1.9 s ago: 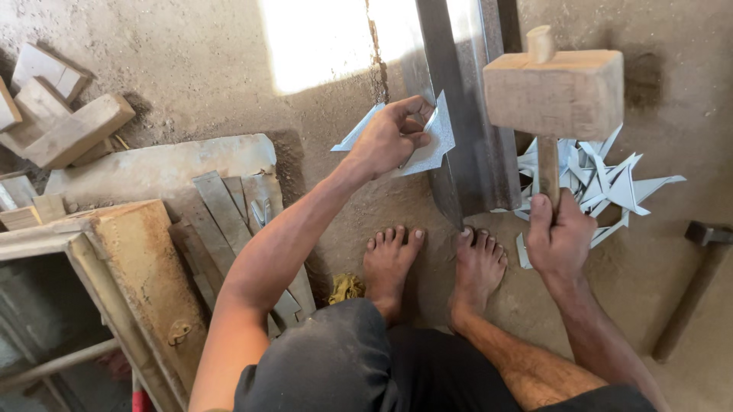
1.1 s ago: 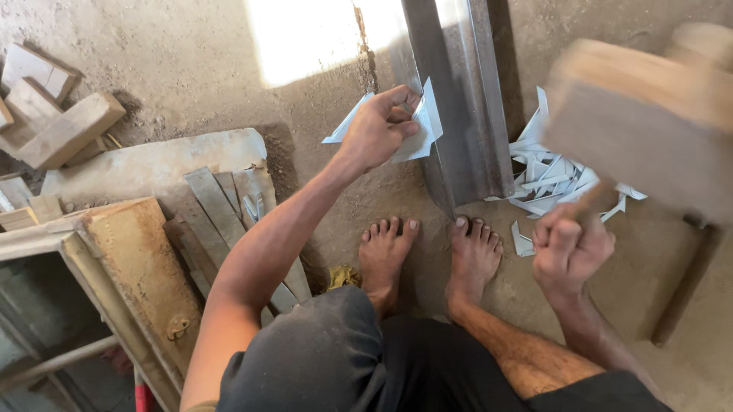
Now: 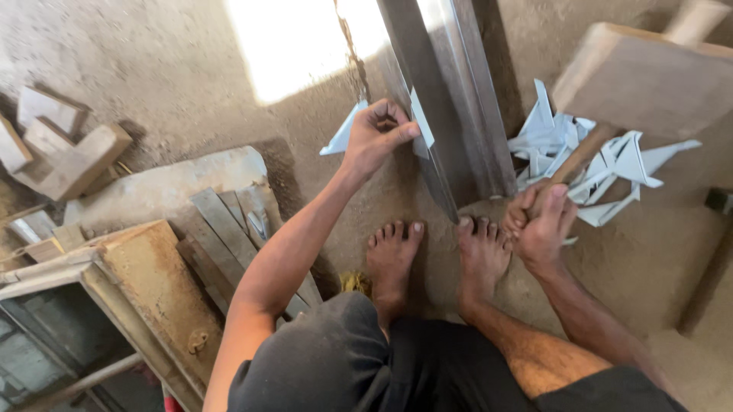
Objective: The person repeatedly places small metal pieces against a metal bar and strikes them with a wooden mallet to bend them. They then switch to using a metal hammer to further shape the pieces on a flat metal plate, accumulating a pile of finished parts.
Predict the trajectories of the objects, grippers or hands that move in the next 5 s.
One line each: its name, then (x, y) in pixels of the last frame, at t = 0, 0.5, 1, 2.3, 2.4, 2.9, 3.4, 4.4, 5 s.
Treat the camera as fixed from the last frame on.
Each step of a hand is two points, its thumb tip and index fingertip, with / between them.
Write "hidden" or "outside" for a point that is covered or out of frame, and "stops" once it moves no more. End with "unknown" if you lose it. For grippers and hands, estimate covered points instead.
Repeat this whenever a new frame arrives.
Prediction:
wooden mallet: (647, 94) (572, 101) (556, 78) (543, 95) (543, 95) (548, 94) (515, 97) (732, 131) (626, 52)
triangular sheet metal piece: (420, 121) (495, 109) (459, 85) (473, 190) (474, 201) (397, 89) (407, 87) (415, 86) (415, 85)
left hand: (415, 128)/(402, 129) (449, 109)/(450, 98) (444, 68)/(446, 56) (449, 175)/(458, 168) (457, 226)/(460, 208) (386, 90)/(382, 98) (389, 85)/(401, 89) (396, 83)/(404, 88) (398, 83)/(406, 84)
right hand: (545, 181)/(518, 205) (551, 193)/(550, 182) (545, 187)/(538, 172) (502, 194)/(510, 164) (490, 201)/(477, 192) (536, 173)/(565, 149) (522, 189)/(530, 197) (603, 213)/(576, 204) (560, 171)/(541, 191)

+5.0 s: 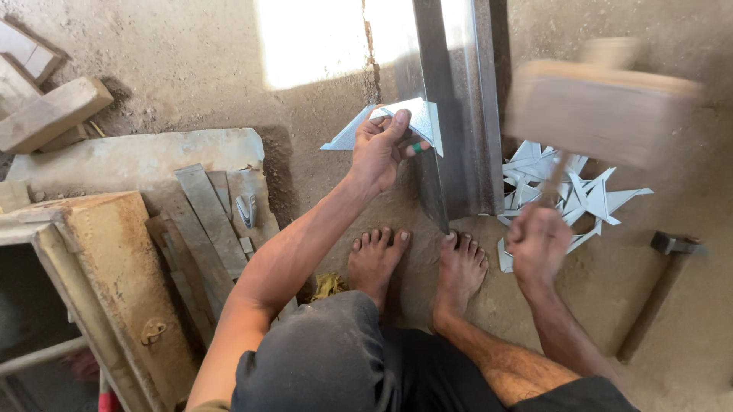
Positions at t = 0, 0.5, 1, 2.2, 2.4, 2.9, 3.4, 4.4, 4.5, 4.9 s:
wooden mallet: (593, 124) (574, 123) (509, 125) (588, 103) (584, 122) (589, 133) (571, 112) (492, 148) (493, 147) (514, 144)
triangular sheet metal piece: (418, 118) (423, 117) (429, 118) (497, 108) (490, 120) (488, 117) (486, 114) hidden hidden hidden
triangular sheet metal piece: (344, 135) (344, 135) (344, 135) (344, 135) (344, 135) (344, 135) (344, 135) (367, 119) (364, 115) (417, 142)
left hand: (404, 113)/(410, 116) (406, 109)/(399, 100) (424, 117)/(407, 101) (470, 142)/(488, 114) (458, 150)/(472, 126) (456, 149)/(468, 124) (457, 149)/(468, 123) (358, 139)/(346, 116) (352, 134)/(347, 120) (410, 139)/(411, 120)
right hand: (532, 212)/(514, 227) (541, 200)/(521, 220) (523, 213)/(510, 215) (560, 191)/(551, 179) (553, 200)/(552, 180) (544, 203)/(552, 184) (547, 198)/(559, 182) (491, 219)/(490, 203) (494, 219)/(492, 203) (505, 225)/(511, 206)

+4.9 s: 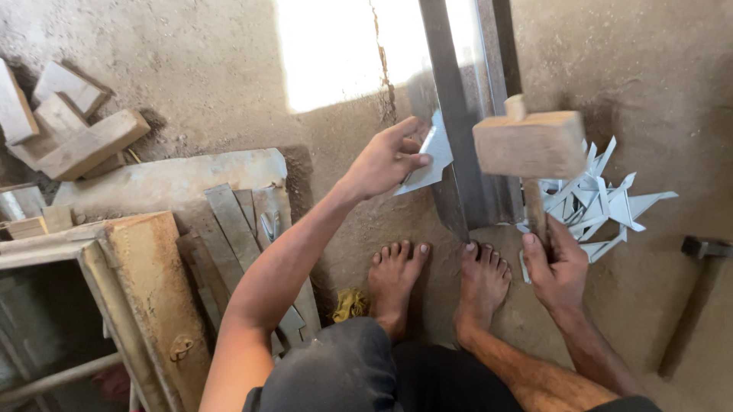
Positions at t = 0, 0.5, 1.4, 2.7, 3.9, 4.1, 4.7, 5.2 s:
wooden mallet: (528, 153) (530, 139) (694, 159) (523, 127) (610, 127) (648, 111) (627, 131) (558, 137)
triangular sheet metal piece: (432, 158) (442, 150) (449, 152) (453, 143) (516, 116) (503, 118) stops
left hand: (424, 154)/(425, 137) (437, 154)/(436, 132) (436, 155)/(441, 137) (439, 152)/(430, 145) (482, 104)/(481, 93) (479, 107)/(461, 100) (485, 107)/(473, 95) (484, 104)/(473, 95)
right hand: (527, 235)/(531, 216) (534, 223)/(528, 221) (610, 254)/(582, 250) (533, 201)/(518, 223) (585, 212)/(589, 195) (586, 207)/(589, 185) (571, 211)/(572, 193) (552, 213)/(568, 194)

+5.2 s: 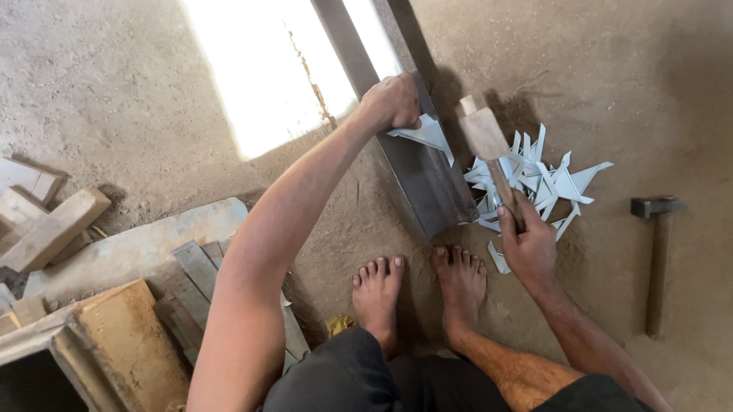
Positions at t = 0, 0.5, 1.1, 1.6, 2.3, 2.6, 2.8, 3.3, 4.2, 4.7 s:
wooden mallet: (487, 142) (488, 133) (504, 142) (502, 144) (465, 142) (436, 155) (485, 142) (653, 219) (460, 128) (672, 201)
triangular sheet metal piece: (427, 135) (429, 133) (446, 241) (380, 148) (378, 148) (371, 146) (378, 147) (380, 148) (381, 148) (386, 150)
left hand: (418, 123)/(407, 116) (418, 120)/(412, 115) (436, 260)/(431, 244) (369, 147)/(368, 147) (362, 146)/(360, 145) (362, 145)/(361, 144) (362, 144)/(361, 145) (364, 146)/(362, 147) (363, 144)/(367, 141) (381, 149)/(360, 132)
right hand: (501, 210)/(511, 190) (503, 217)/(506, 195) (459, 249)/(449, 245) (504, 211)/(523, 190) (490, 221)/(493, 231) (485, 217)/(490, 215) (494, 211)/(494, 225) (552, 245)/(524, 235) (490, 198)/(479, 226) (620, 230)/(554, 234)

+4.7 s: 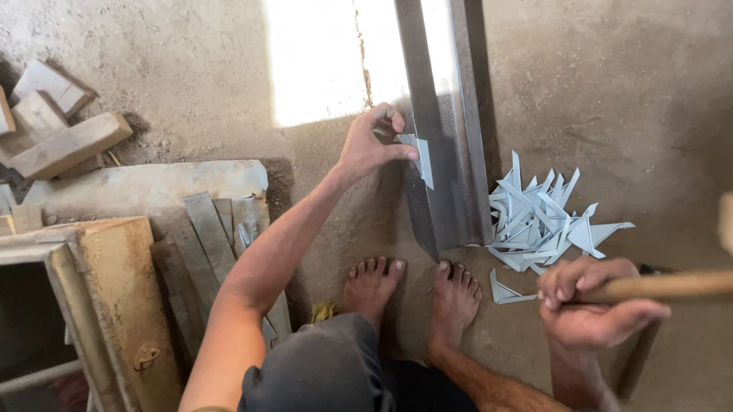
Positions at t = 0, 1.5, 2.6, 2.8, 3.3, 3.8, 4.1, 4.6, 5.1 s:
wooden mallet: (693, 284) (612, 173) (536, 162) (517, 170) (661, 369) (661, 381) stops
triangular sheet metal piece: (419, 157) (475, 160) (470, 159) (469, 158) hidden hidden hidden hidden hidden
pile of bent metal pieces: (541, 220) (541, 220) (541, 220) (541, 220) (541, 220) (541, 220) (569, 224) (574, 217) (652, 187)
long steel channel bar: (440, 114) (440, 114) (440, 114) (440, 114) (440, 114) (440, 114) (440, 114) (440, 114) (492, 44)
left hand: (415, 155)/(398, 132) (450, 192)/(459, 173) (444, 191)/(454, 169) (443, 191)/(455, 168) (441, 315)/(457, 307) (477, 231)/(491, 216) (512, 233)/(530, 187) (536, 189)/(547, 172) (464, 170)/(465, 160)
right hand: (632, 297)/(564, 283) (549, 241)/(539, 229) (529, 237)/(527, 233) (531, 246)/(529, 243) (626, 405)/outside (480, 305)/(509, 280) (513, 269)/(528, 243) (474, 260)/(481, 230) (567, 211)/(570, 181)

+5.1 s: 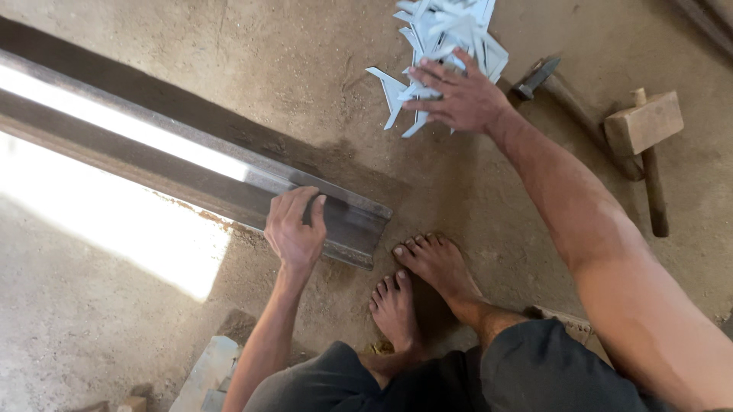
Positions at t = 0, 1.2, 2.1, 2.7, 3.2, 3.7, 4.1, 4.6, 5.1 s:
pile of bent metal pieces: (447, 46) (460, 7) stops
long steel channel bar: (195, 160) (168, 171) (189, 189) (140, 139) (170, 134) (179, 151) (198, 143) (210, 135) (168, 132)
left hand: (319, 197)/(313, 190) (315, 193)/(309, 193) (347, 235)/(362, 226) (381, 212)/(378, 196) (356, 204)/(354, 192) (352, 227)/(348, 214) (360, 212)/(355, 201) (404, 296)/(401, 276) (354, 176)/(332, 133)
right hand: (423, 124)/(398, 108) (365, 216)/(363, 189) (332, 238)/(321, 169) (347, 185)/(331, 158) (343, 148)/(374, 149) (338, 178)/(366, 178) (340, 166)/(367, 163) (488, 137)/(501, 140) (586, 164)/(600, 169)

